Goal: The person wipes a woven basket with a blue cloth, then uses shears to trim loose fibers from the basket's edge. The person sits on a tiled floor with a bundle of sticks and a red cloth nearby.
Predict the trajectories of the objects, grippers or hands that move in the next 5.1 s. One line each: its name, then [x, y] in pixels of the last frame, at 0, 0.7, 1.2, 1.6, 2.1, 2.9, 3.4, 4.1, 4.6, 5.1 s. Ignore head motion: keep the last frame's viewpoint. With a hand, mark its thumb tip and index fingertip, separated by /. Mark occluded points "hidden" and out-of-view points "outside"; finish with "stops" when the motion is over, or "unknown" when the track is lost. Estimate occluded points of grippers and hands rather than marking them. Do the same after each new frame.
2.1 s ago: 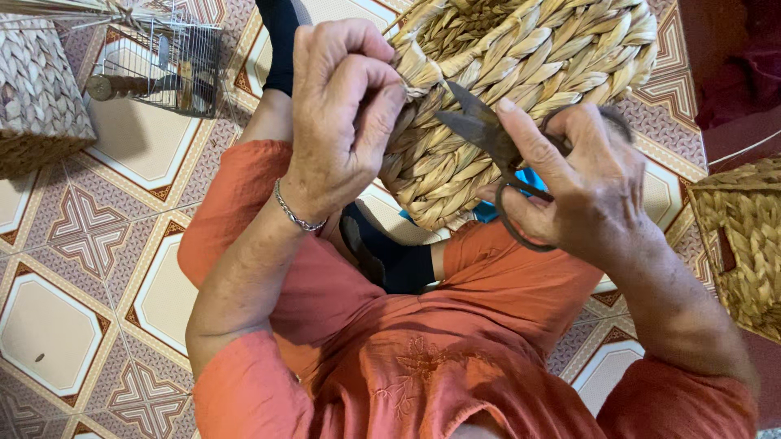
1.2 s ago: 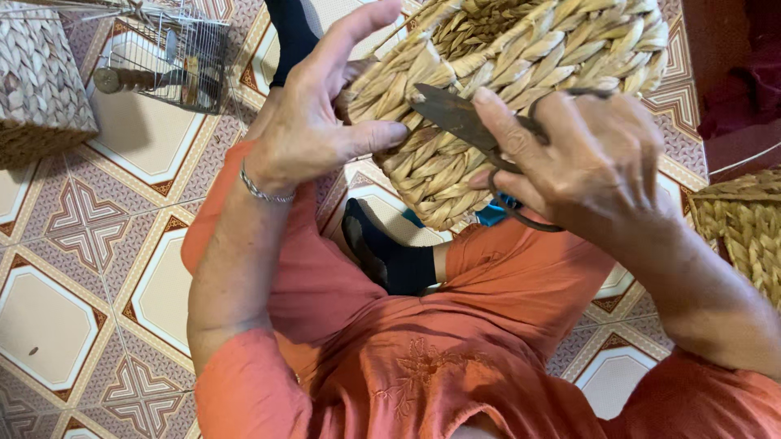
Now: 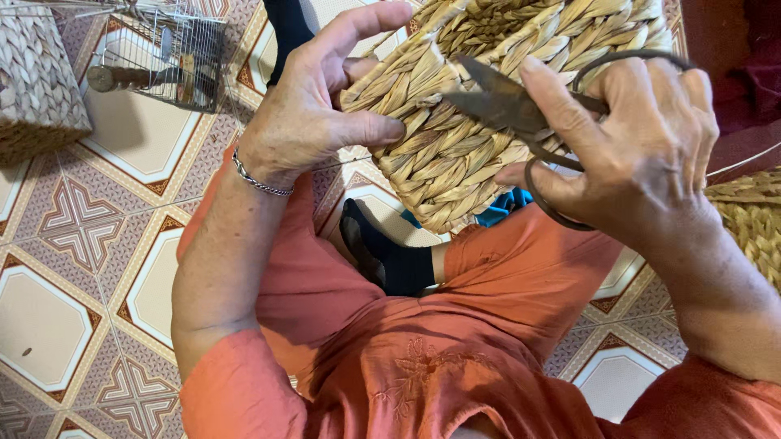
woven rectangular basket: [494, 91] [492, 93] [504, 94] [489, 107] [484, 106] [475, 70] [458, 67] [476, 58] [471, 54] [479, 61]
dark metal shears: [537, 122] [505, 132] [498, 234] [678, 120] [639, 142] [622, 125] [606, 124] [532, 130] [502, 124] [506, 129]
left hand: [401, 132]/[407, 18] [397, 132]/[405, 12] [396, 123]/[400, 14] [380, 134]/[392, 28] [385, 101]/[390, 47] [427, 137]/[430, 87] [403, 120]/[404, 97] [392, 101]/[377, 50] [402, 125]/[363, 52] [407, 137]/[368, 64]
right hand: [506, 175]/[533, 76] [491, 171]/[495, 88] [499, 249]/[485, 186] [676, 109]/[665, 82] [612, 147]/[622, 127] [591, 128]/[607, 107] [575, 130]/[595, 110] [500, 179]/[530, 91] [484, 174]/[506, 79] [480, 181]/[506, 84]

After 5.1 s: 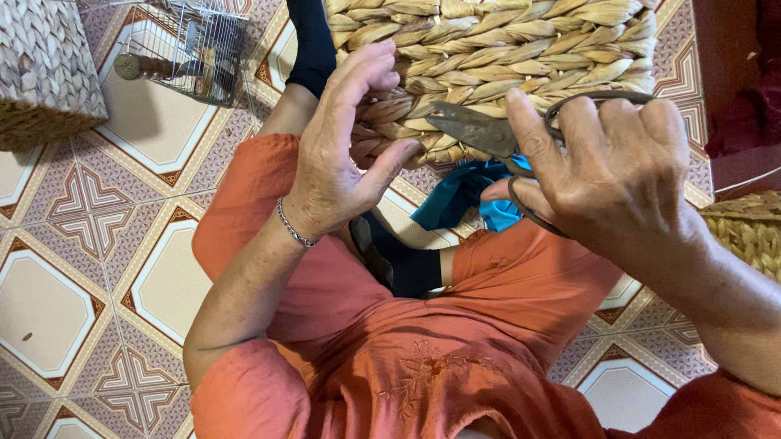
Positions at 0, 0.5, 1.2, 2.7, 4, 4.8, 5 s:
woven rectangular basket: [491, 73] [493, 76] [488, 87] [477, 109] [489, 105] [474, 101] [473, 107]
dark metal shears: [515, 140] [526, 141] [555, 146] [638, 132] [648, 146] [635, 127] [624, 134]
left hand: [417, 145]/[383, 73] [389, 120]/[384, 82] [445, 172]/[433, 85] [356, 147]/[339, 113] [349, 138]/[310, 90] [395, 167]/[392, 143] [421, 129]/[420, 109]
right hand: [487, 190]/[517, 97] [496, 186]/[536, 97] [525, 182]/[572, 105] [610, 119]/[638, 94] [636, 117]/[653, 94] [614, 131]/[641, 106] [597, 135]/[629, 114]

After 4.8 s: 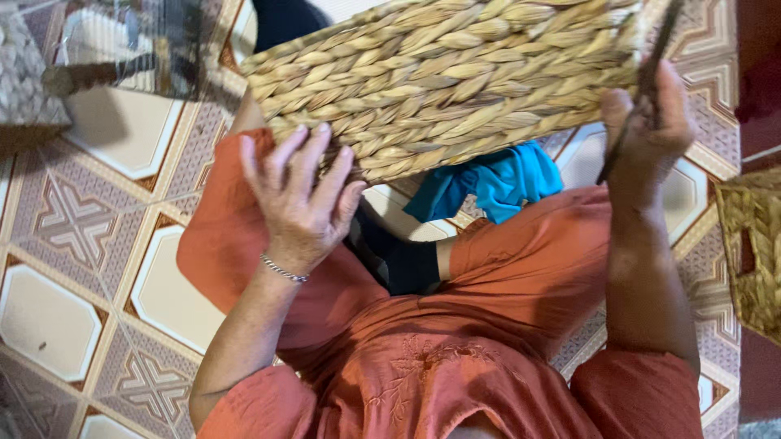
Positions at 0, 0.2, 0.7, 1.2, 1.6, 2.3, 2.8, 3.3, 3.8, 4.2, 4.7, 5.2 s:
woven rectangular basket: [445, 83] [442, 92] [432, 96] [441, 95] [443, 95] [440, 98] [451, 114] [450, 115] [450, 97] [442, 97] [447, 95] [449, 101]
dark metal shears: [641, 91] [628, 101] [605, 104] [607, 109] [599, 108] [592, 114] [655, 121] [623, 131] [628, 123] [591, 124] [593, 116] [595, 118]
left hand: [360, 172]/[351, 148] [379, 131]/[372, 111] [494, 69]/[517, 45] [516, 62]/[513, 55] [532, 72]/[529, 64] [521, 72]/[519, 66] outside [433, 48]/[432, 20] [485, 73]/[497, 56] [487, 63]/[487, 49] [490, 69]/[499, 62] [510, 71]/[512, 61]
right hand: [615, 98]/[648, 65] [595, 106]/[633, 77] [566, 128]/[618, 77] [556, 144]/[609, 68] [552, 147]/[607, 66] [555, 148]/[604, 66] [622, 144]/[656, 88] [591, 145]/[625, 102] [579, 154]/[648, 91] [567, 159]/[614, 89] [562, 166]/[589, 84] [565, 166]/[588, 87]

